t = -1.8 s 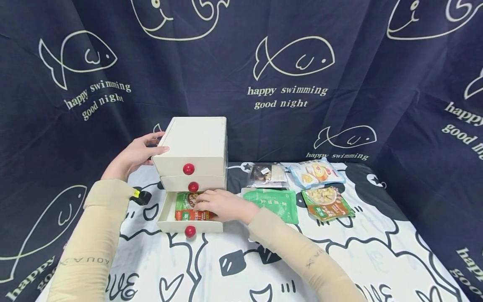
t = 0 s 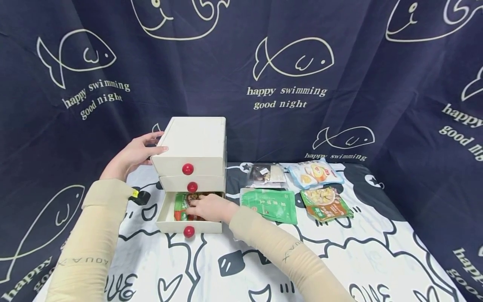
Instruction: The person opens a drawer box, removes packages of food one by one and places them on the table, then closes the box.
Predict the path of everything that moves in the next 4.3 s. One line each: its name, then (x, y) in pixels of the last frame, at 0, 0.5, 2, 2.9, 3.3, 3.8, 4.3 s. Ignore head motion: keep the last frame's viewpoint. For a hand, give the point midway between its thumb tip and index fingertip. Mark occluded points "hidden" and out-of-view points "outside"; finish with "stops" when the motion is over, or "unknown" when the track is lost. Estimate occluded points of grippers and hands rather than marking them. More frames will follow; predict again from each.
green and red food packet: (189, 207) (187, 204) (185, 202) (201, 202) (214, 199) (233, 203) (247, 209)
right hand: (195, 214) (194, 211) (195, 202) (216, 199) (232, 197) (248, 205) (264, 213)

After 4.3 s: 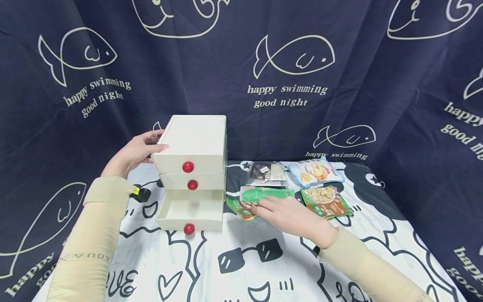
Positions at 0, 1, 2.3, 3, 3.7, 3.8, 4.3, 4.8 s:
green and red food packet: (246, 207) (258, 227) (262, 237) (262, 239) (271, 244) stops
right hand: (263, 211) (272, 235) (268, 260) (267, 267) (260, 256) (258, 254) (243, 243) (224, 237)

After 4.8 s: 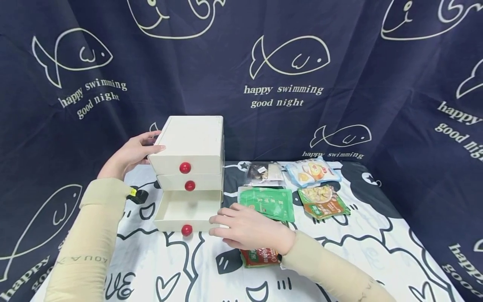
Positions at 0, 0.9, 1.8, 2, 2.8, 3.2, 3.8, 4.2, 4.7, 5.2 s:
white drawer with red knob: (189, 212) (189, 212) (189, 212) (189, 212) (189, 211) (189, 211) (190, 208) (191, 206) (191, 202) (192, 199)
right hand: (221, 237) (192, 243) (184, 243) (184, 241) (189, 237) (187, 237) (187, 229) (187, 224) (190, 216) (190, 210)

